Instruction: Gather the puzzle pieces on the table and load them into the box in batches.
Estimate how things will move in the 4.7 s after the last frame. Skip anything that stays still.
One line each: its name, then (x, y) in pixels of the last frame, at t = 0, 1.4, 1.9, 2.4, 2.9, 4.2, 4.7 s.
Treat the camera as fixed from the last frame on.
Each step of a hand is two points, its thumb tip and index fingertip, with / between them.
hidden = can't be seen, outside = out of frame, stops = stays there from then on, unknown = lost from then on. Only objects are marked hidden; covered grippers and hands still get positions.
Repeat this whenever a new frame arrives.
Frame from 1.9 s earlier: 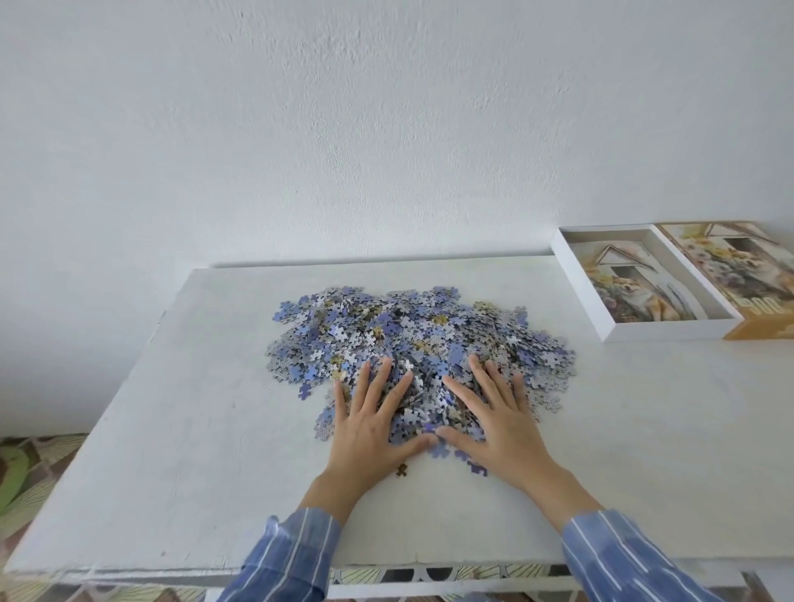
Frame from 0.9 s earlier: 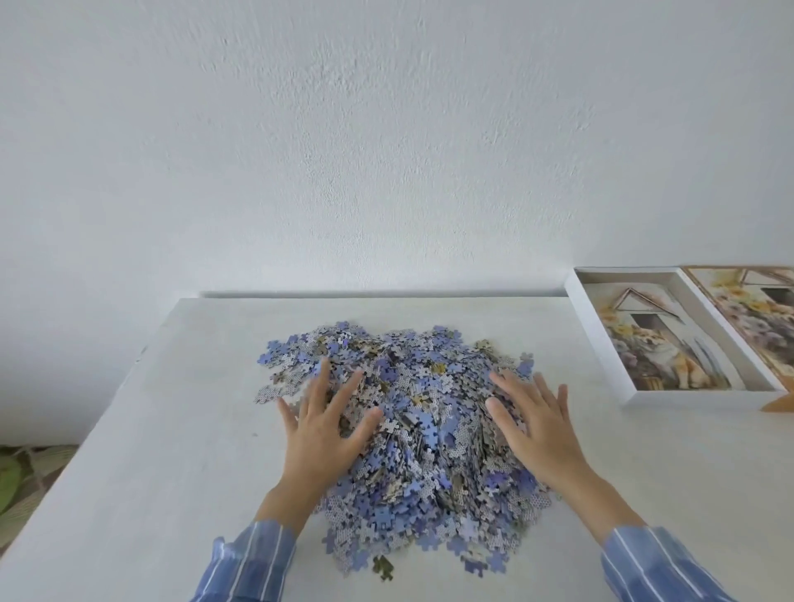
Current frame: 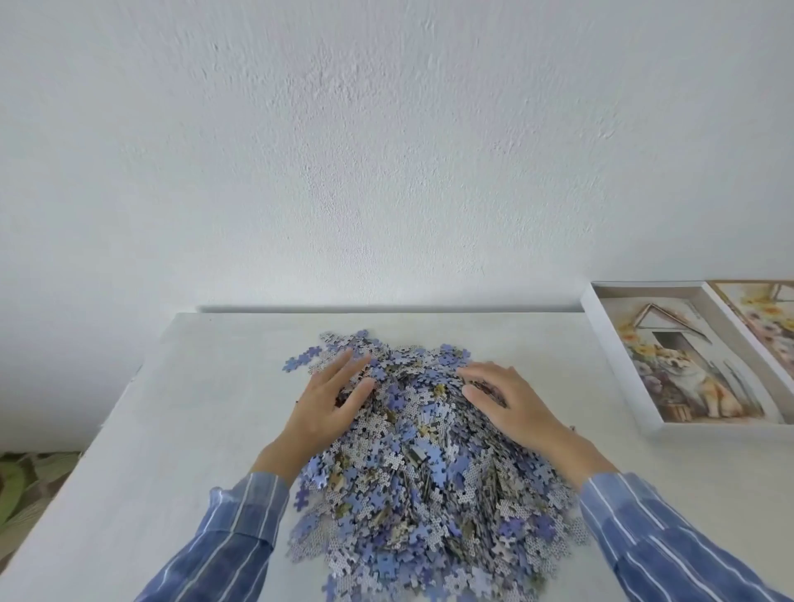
pile of puzzle pieces: (424, 472) (427, 473) (428, 463) (426, 457) (425, 451) (425, 463) (390, 449)
handful of puzzle pieces: hidden hidden hidden hidden hidden (416, 460) (574, 401)
handful of puzzle pieces: hidden hidden hidden hidden hidden (517, 481) (638, 412)
left hand: (371, 381)/(374, 357) (388, 392)/(400, 362) (399, 438)/(400, 396) outside/(384, 480) (422, 578)/(409, 489) (443, 465)/(416, 455) (598, 399)/(558, 399)
right hand: (465, 387)/(452, 370) (471, 404)/(455, 375) (472, 450)/(463, 413) (462, 581)/(503, 472) (450, 559)/(472, 485) (497, 488)/(507, 461) (624, 414)/(627, 391)

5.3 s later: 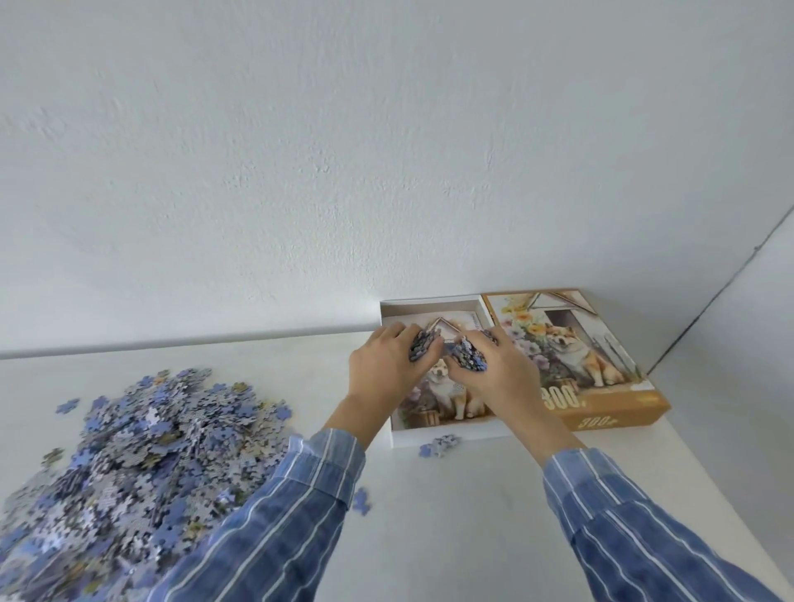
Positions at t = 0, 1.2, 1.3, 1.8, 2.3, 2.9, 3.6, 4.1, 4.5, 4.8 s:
pile of puzzle pieces: (143, 484) (143, 484) (143, 484) (143, 484) (143, 484) (143, 484) (163, 506) (147, 510) (148, 514) (153, 517)
handful of puzzle pieces: (422, 344) (433, 356) hidden hidden hidden hidden hidden hidden hidden hidden
handful of puzzle pieces: (469, 354) (481, 382) hidden hidden hidden hidden hidden hidden hidden hidden
small cluster of puzzle pieces: (439, 446) (439, 446) (439, 446) (438, 448) (427, 459) (406, 477) hidden hidden hidden hidden
left hand: (439, 338)/(413, 349) (435, 347)/(439, 335) (413, 357)/(419, 354) (382, 495)/(366, 474) (352, 506)/(357, 496) (318, 511)/(327, 501) (176, 542)/(178, 519) (106, 593)/(88, 517) (123, 528)/(120, 443) (138, 498)/(148, 454)
right hand: (446, 362)/(455, 333) (466, 374)/(471, 373) (463, 407)/(474, 411) (420, 465)/(450, 451) (424, 477)/(428, 458) (394, 506)/(403, 480) (233, 540)/(275, 474) (124, 585)/(212, 488) (117, 562)/(164, 466) (151, 513)/(191, 469)

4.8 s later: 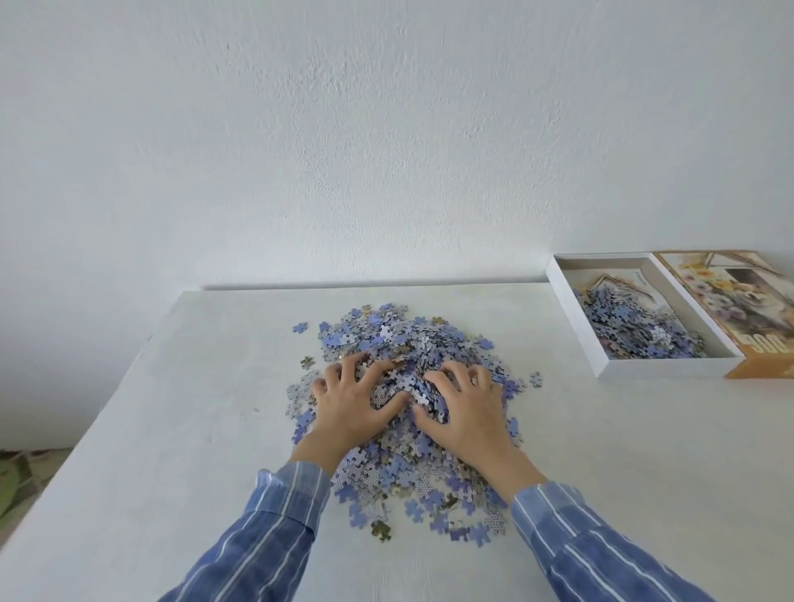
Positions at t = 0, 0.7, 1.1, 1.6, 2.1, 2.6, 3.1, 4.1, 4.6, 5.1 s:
pile of puzzle pieces: (407, 412) (407, 415) (418, 373) (418, 373) (418, 373) (418, 373) (418, 373) (418, 373) (418, 373) (407, 404)
handful of puzzle pieces: hidden (379, 361) (382, 333) (455, 316) (613, 260) (631, 258) (624, 279) hidden hidden hidden
handful of puzzle pieces: hidden (438, 374) (455, 348) (526, 325) (682, 284) (675, 311) (670, 325) hidden hidden hidden
left hand: (407, 392)/(392, 364) (393, 349)/(379, 352) (396, 320)/(386, 332) (471, 303)/(458, 316) (632, 246)/(612, 259) (651, 243)/(632, 254) (638, 261)/(627, 266) (563, 287)/(556, 296) (422, 348)/(394, 316) (420, 355)/(411, 332)
right hand: (416, 406)/(428, 379) (428, 371)/(438, 368) (443, 346)/(458, 344) (510, 325)/(524, 327) (665, 280)/(677, 282) (659, 309)/(658, 300) (659, 307)/(651, 322) (614, 327)/(603, 326) (453, 437)/(454, 370) (427, 406)/(425, 386)

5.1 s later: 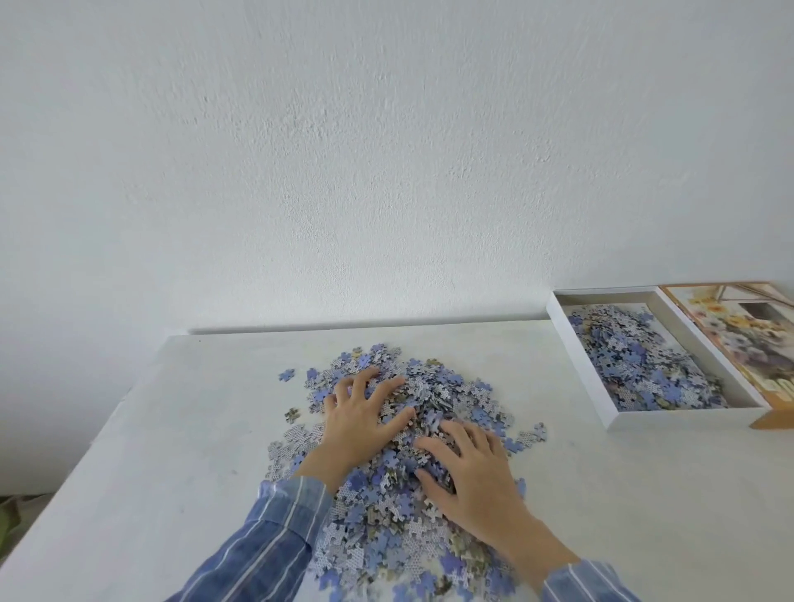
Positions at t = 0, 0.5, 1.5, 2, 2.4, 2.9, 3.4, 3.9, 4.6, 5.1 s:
pile of puzzle pieces: (397, 465) (400, 469) (396, 424) stops
handful of puzzle pieces: hidden (396, 406) (465, 347) (600, 305) (653, 301) (637, 321) hidden hidden hidden hidden
handful of puzzle pieces: hidden (438, 460) (537, 402) (662, 360) (685, 349) (676, 367) hidden hidden hidden hidden
left hand: (410, 409)/(402, 381) (416, 408)/(406, 388) (488, 348)/(466, 329) (627, 309)/(603, 290) (680, 303)/(657, 287) (651, 316)/(645, 301) (631, 326)/(629, 309) (624, 329)/(626, 326) (615, 401)/(625, 393) (548, 422)/(562, 411)
right hand: (418, 469)/(417, 445) (416, 460)/(424, 442) (517, 398)/(527, 391) (643, 352)/(644, 346) (668, 341)/(673, 338) (658, 356)/(652, 361) (662, 359)/(629, 347) (675, 367)/(655, 363) (675, 459)/(662, 457) (644, 394)/(641, 389)

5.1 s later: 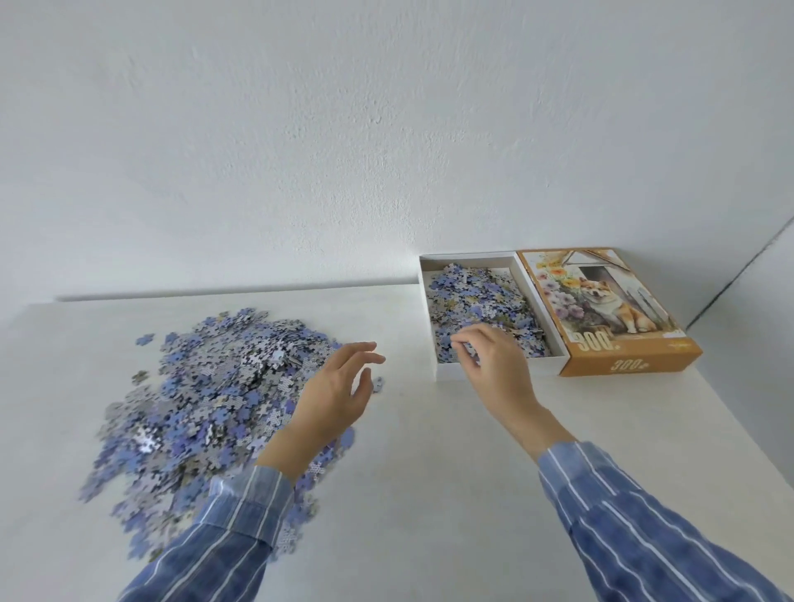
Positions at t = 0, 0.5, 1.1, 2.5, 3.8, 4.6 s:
pile of puzzle pieces: (217, 416) (217, 416) (269, 440) (247, 371) stops
handful of puzzle pieces: hidden hidden hidden (234, 347) (502, 261) hidden
handful of puzzle pieces: hidden hidden hidden (290, 340) (496, 313) hidden
left hand: (367, 374)/(380, 363) (233, 412)/(220, 368) (226, 403)/(222, 363) (247, 342)/(230, 355) (515, 261)/(491, 268) (477, 286)/(483, 270)
right hand: (458, 346)/(456, 342) (267, 400)/(276, 366) (231, 379)/(245, 350) (273, 334)/(285, 338) (481, 300)/(489, 308) (478, 326)/(481, 296)

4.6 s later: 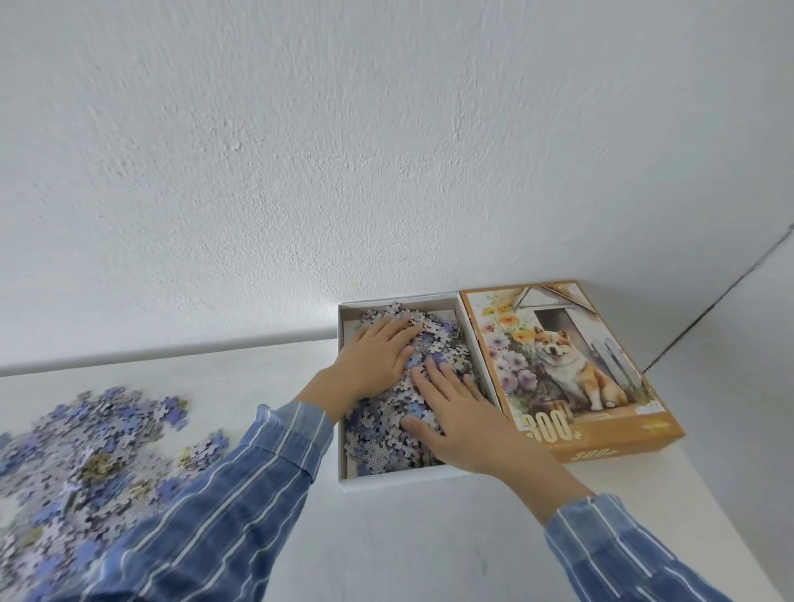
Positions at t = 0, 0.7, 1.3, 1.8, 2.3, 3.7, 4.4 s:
pile of puzzle pieces: (87, 484) (87, 484) (87, 484) (87, 484) (61, 594) (50, 595) outside
left hand: (411, 345)/(420, 320) (423, 376)/(430, 344) (409, 394)/(398, 356) (290, 425)/(302, 391) (27, 567)/(58, 501) (23, 515)/(47, 434) (39, 519)/(92, 457)
right hand: (403, 414)/(414, 362) (414, 419)/(418, 378) (425, 402)/(428, 357) (337, 476)/(322, 454) outside/(109, 546) outside/(19, 562) outside/(24, 569)

